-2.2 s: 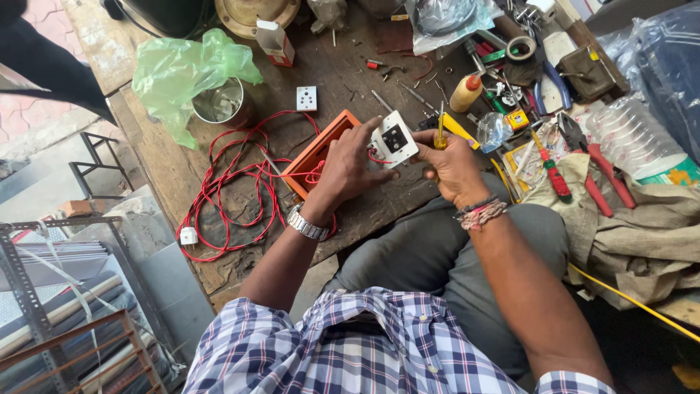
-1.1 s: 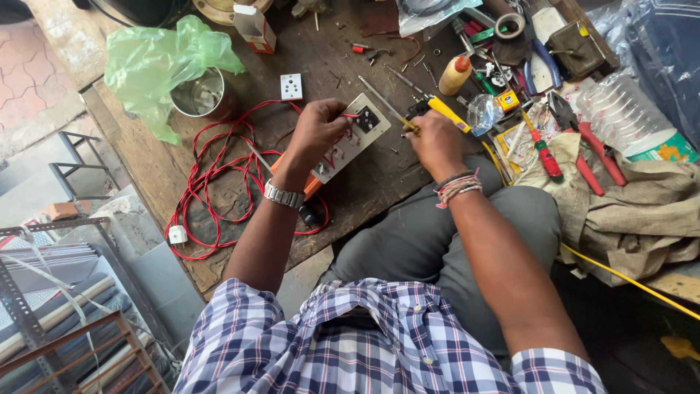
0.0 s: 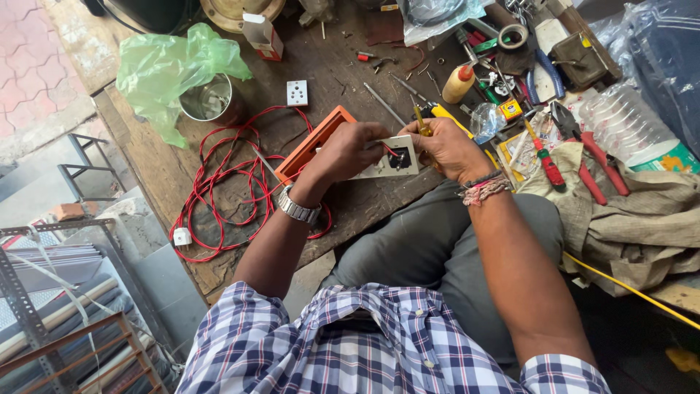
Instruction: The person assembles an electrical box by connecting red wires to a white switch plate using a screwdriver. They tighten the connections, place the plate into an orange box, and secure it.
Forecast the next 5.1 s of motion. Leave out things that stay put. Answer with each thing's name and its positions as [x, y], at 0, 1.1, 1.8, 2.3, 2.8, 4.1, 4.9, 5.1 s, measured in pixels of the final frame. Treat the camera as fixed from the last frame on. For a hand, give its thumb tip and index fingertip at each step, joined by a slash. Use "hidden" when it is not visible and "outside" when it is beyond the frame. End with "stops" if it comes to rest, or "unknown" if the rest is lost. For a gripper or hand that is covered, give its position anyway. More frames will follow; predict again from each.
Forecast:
white switch plate with red wires: [377, 160] [378, 157] [386, 157] [383, 148] [374, 165] [372, 176] stops
small yellow screwdriver: [421, 123] [426, 124] [430, 123] [429, 113] [417, 125] [407, 131] [404, 131] [395, 137]
orange electrical box: [313, 148] [313, 148] [313, 148] [330, 158] [319, 153] stops
left hand: [386, 151]/[390, 141] [389, 150]/[397, 136] [386, 147]/[394, 134] [366, 160]/[374, 148] [384, 146]/[387, 141] [383, 150]/[385, 148] [385, 146]/[386, 147] [391, 143]/[391, 140]

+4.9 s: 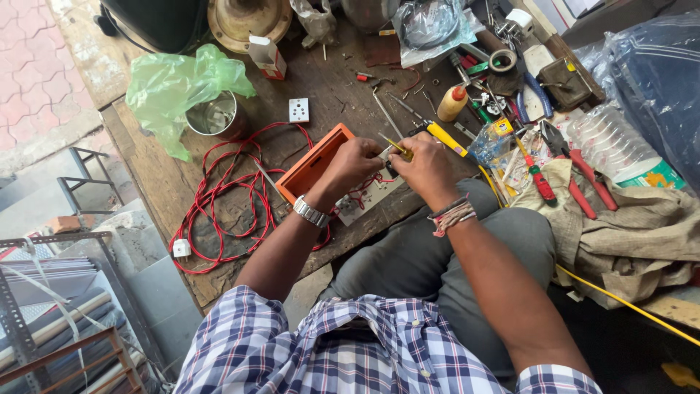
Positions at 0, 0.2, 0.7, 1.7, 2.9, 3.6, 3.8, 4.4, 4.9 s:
small yellow screwdriver: [399, 148] [391, 154] [392, 154] [416, 138] [396, 148] [396, 148] [392, 148] [392, 152] [402, 147]
left hand: [381, 162]/[382, 163] [387, 160]/[387, 157] [389, 158]/[389, 157] [390, 165]/[390, 162] [388, 157]/[391, 154] stops

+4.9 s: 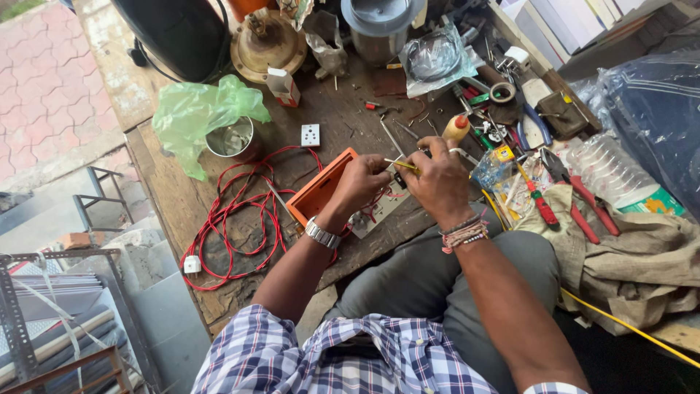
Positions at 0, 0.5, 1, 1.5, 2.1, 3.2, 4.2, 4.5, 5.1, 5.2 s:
white switch plate with red wires: [380, 204] [383, 196] [384, 195] [384, 194] [368, 182] [377, 180] stops
small yellow screwdriver: [408, 166] [422, 155] [428, 153] [426, 153] [437, 153] [429, 158] [438, 156] stops
orange electrical box: [326, 190] [326, 190] [326, 190] [326, 190] [310, 199] [325, 196] stops
left hand: [390, 174]/[393, 172] [394, 172]/[398, 170] [392, 172]/[396, 168] [391, 171]/[395, 169] [369, 158]/[376, 153] [377, 154]/[383, 148] [384, 155]/[390, 146] stops
right hand: [394, 168]/[407, 161] [401, 156]/[413, 152] [406, 153]/[414, 151] [406, 152]/[409, 150] [425, 164]/[433, 162] [406, 165]/[405, 158] [417, 165]/[414, 160] stops

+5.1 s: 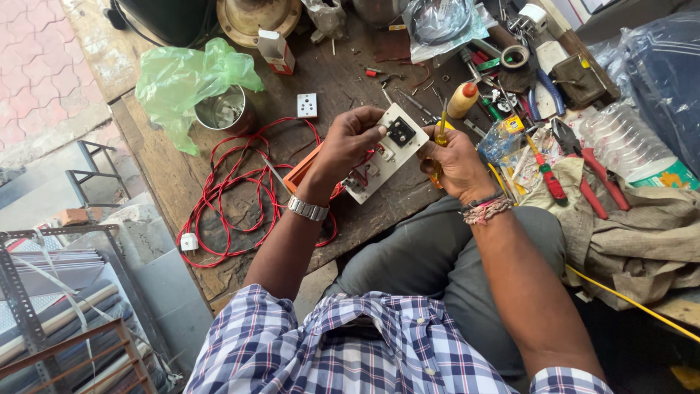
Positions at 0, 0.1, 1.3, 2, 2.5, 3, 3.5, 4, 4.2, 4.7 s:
white switch plate with red wires: [384, 153] [383, 154] [389, 151] [385, 158] [382, 161] [391, 167] stops
small yellow screwdriver: [441, 131] [441, 131] [444, 125] [460, 127] [439, 149] [434, 127] [432, 130] [424, 132] [428, 130] [432, 130]
left hand: [387, 129]/[393, 119] [385, 126]/[392, 118] [381, 125]/[379, 104] [379, 128]/[388, 124] [378, 129]/[382, 130] [393, 136]/[397, 132] [393, 135]/[396, 128] [386, 130]/[392, 124] stops
right hand: [419, 141]/[417, 139] [419, 137]/[418, 136] [416, 128]/[416, 125] [445, 136]/[451, 135] [440, 161]/[447, 157] [419, 135]/[420, 137] [418, 137]/[420, 137] [412, 136]/[416, 128] stops

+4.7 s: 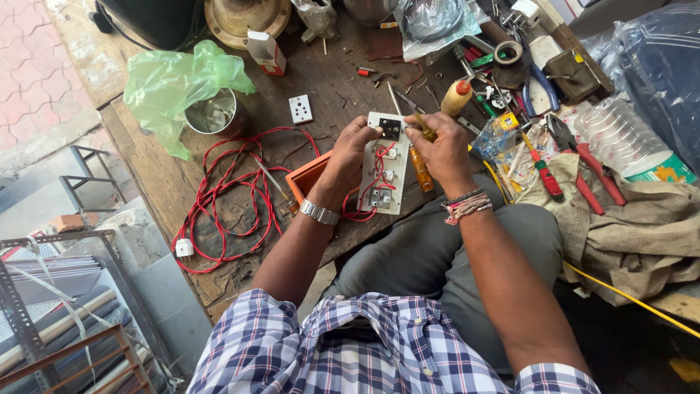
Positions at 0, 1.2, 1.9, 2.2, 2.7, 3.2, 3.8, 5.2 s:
small yellow screwdriver: [424, 127] [413, 131] [417, 129] [412, 128] [411, 133] [429, 125] [425, 125] [419, 132]

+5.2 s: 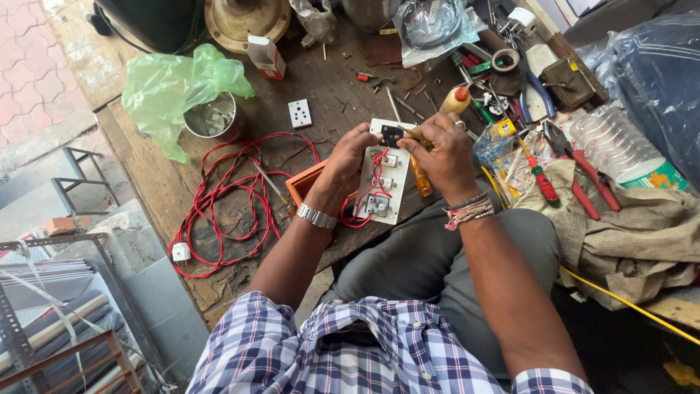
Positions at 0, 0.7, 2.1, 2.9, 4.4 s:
white switch plate with red wires: [384, 172] [384, 165] [379, 171] [367, 146] [370, 149]
small yellow screwdriver: [417, 136] [429, 134] [434, 133] [410, 140] [406, 135]
left hand: [379, 136]/[384, 131] [374, 130]/[380, 127] [380, 136]/[382, 130] [368, 135]/[371, 111] [374, 144]/[382, 114]
right hand: [399, 143]/[412, 134] [408, 138]/[411, 122] [410, 138]/[416, 149] [402, 147]/[409, 128] [408, 140]/[419, 142]

